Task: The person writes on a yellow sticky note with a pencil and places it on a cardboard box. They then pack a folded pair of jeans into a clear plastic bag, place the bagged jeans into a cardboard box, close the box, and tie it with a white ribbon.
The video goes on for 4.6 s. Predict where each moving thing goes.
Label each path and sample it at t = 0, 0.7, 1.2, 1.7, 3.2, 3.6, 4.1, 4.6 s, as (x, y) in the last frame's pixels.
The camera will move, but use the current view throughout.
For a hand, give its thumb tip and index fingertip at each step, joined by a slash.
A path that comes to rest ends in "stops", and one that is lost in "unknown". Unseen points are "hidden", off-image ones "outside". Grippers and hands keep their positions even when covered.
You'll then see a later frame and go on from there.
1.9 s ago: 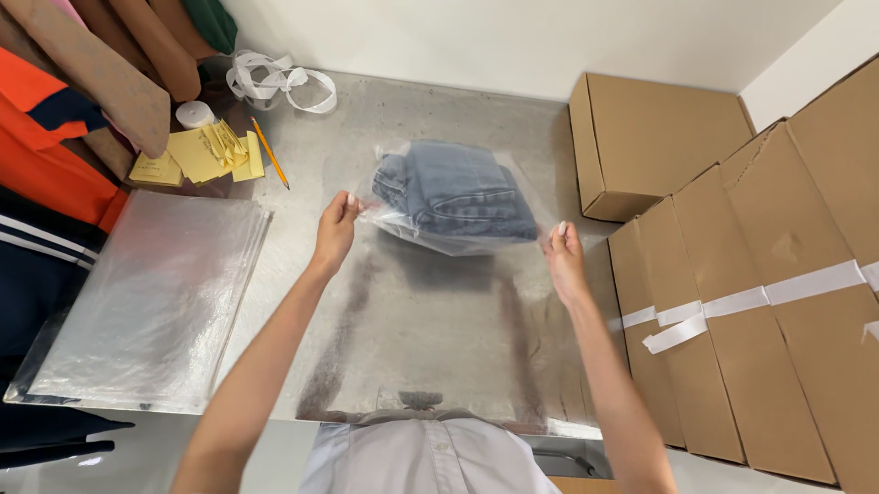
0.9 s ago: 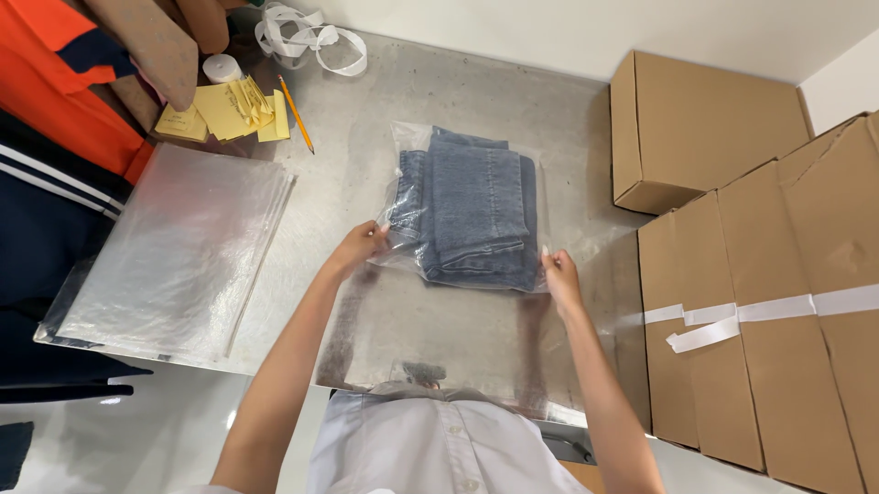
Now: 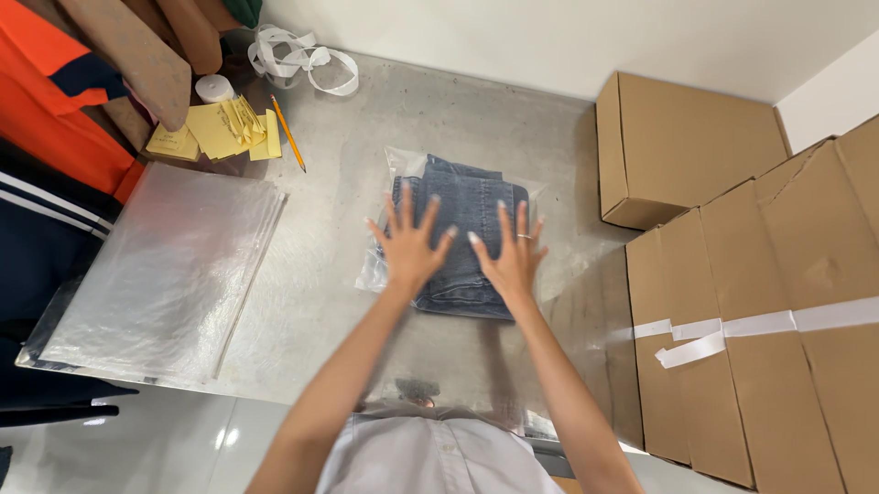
folded jeans in clear plastic bag: (456, 236) (458, 238) (462, 243) (457, 244) (286, 236) (260, 248) (215, 250) (215, 250)
left hand: (452, 227)/(437, 199) (450, 247)/(444, 222) (413, 260)/(416, 236) (455, 188)/(448, 162) (178, 230)/(184, 249) (160, 233)/(143, 229) (281, 143)/(293, 151) (332, 161)/(343, 170)
right hand: (471, 238)/(500, 206) (463, 248)/(484, 219) (499, 258)/(510, 228) (464, 199)/(471, 176) (375, 217)/(372, 228) (370, 226)/(378, 227) (562, 244)/(548, 245) (622, 188)/(598, 221)

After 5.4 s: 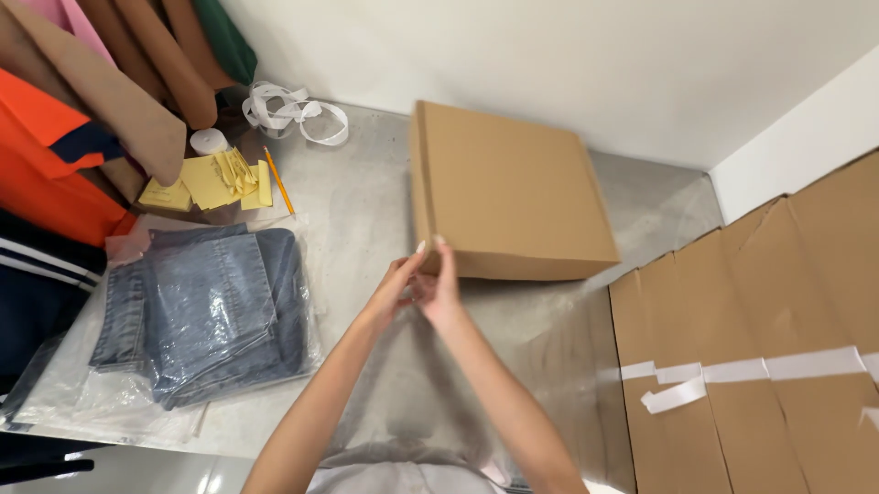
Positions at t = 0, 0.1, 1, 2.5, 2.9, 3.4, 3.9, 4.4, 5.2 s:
folded jeans in clear plastic bag: (203, 313) (203, 313) (203, 313) (203, 313) (232, 317) (222, 314) (288, 268) (472, 263) (463, 248)
brown cardboard box with hinged lid: (508, 195) (491, 199) (487, 245) (468, 247) (468, 247) (468, 247) (468, 247) (468, 247) (468, 232)
left hand: (429, 243)/(412, 259) (411, 240)/(402, 258) (366, 249)/(355, 255) (164, 314)/(175, 312) (117, 351)/(102, 360) (99, 313)/(122, 349) (180, 278)/(200, 282) (397, 219)/(402, 237) (405, 150)/(399, 141)
right hand: (437, 239)/(421, 263) (427, 253)/(414, 279) (559, 259)/(561, 267) (380, 297)/(364, 295) (311, 310)/(343, 306) (314, 300)/(333, 312) (394, 267)/(391, 282) (556, 271)/(552, 273) (557, 279)/(559, 253)

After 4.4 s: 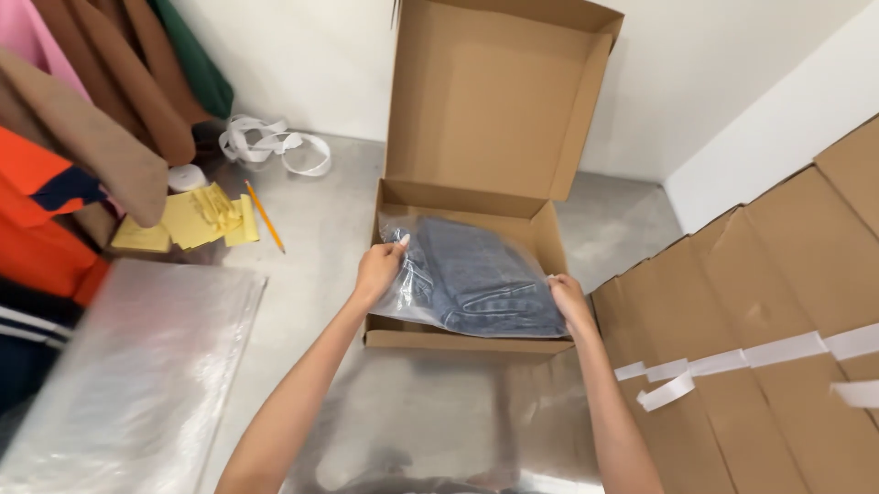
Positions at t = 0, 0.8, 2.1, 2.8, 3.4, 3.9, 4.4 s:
folded jeans in clear plastic bag: (474, 279) (461, 265) hidden hidden hidden hidden hidden
brown cardboard box with hinged lid: (470, 254) (472, 251) (480, 278) (484, 276) (476, 271) (478, 254) (479, 260)
left hand: (404, 242)/(408, 259) (403, 176)/(396, 168) (355, 300)/(360, 293) (405, 310)/(376, 305) (400, 308)/(375, 304) (384, 330)/(383, 298) (411, 297)/(399, 282)
right hand: (549, 280)/(545, 282) (552, 287)/(551, 263) (586, 330)/(584, 314) (567, 321)/(582, 313) (567, 319)/(574, 329) (527, 337)/(567, 315) (437, 285)/(424, 266)

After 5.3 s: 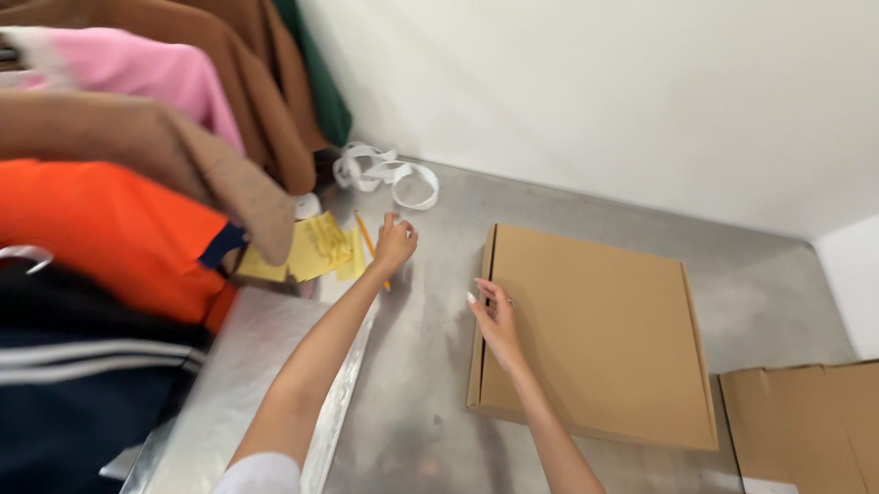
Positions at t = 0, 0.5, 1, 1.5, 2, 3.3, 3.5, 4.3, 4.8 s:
long white ribbon: (405, 182) (412, 204) (597, 365) (585, 383) (568, 420) (544, 456) (528, 457) outside (578, 467)
left hand: (413, 233)/(410, 231) (473, 249)/(472, 242) (504, 375)/(507, 365) (464, 340)/(463, 345) (403, 327)/(394, 321) (617, 455)/(615, 454) (595, 440)/(593, 433) (647, 459)/(650, 445) (620, 442)/(620, 423)
right hand: (468, 299)/(478, 280) (494, 298)/(485, 294) (669, 338)/(655, 324) (723, 381)/(704, 365) (765, 383)/(716, 384) (639, 416)/(626, 418) (673, 415)/(658, 418) outside/(703, 488) (709, 469)/(694, 444)

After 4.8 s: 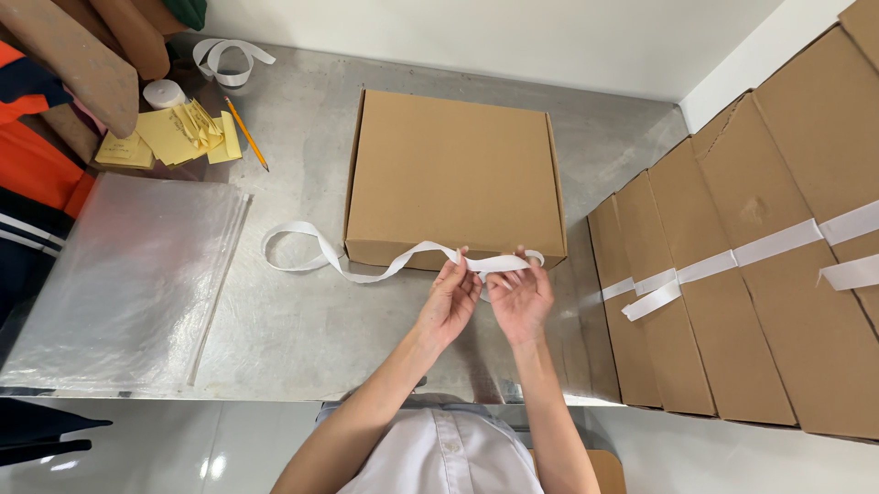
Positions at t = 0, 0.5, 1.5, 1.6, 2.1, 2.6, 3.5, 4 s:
long white ribbon: (401, 262) (389, 272) (441, 286) (442, 285) (436, 262) (279, 218) (274, 188) (375, 151)
left hand: (462, 258)/(466, 248) (417, 258)/(417, 247) (321, 257)/(324, 253) (323, 256)/(329, 251) (316, 233)/(325, 237) (322, 209)/(322, 223) (323, 148)/(324, 157) (432, 125)/(441, 145)
right hand: (530, 261)/(519, 245) (511, 255)/(491, 238) (575, 272)/(567, 265) (568, 267)/(558, 261) (563, 254)/(555, 251) (555, 241)/(544, 239) (574, 200)/(564, 194) (488, 124)/(470, 122)

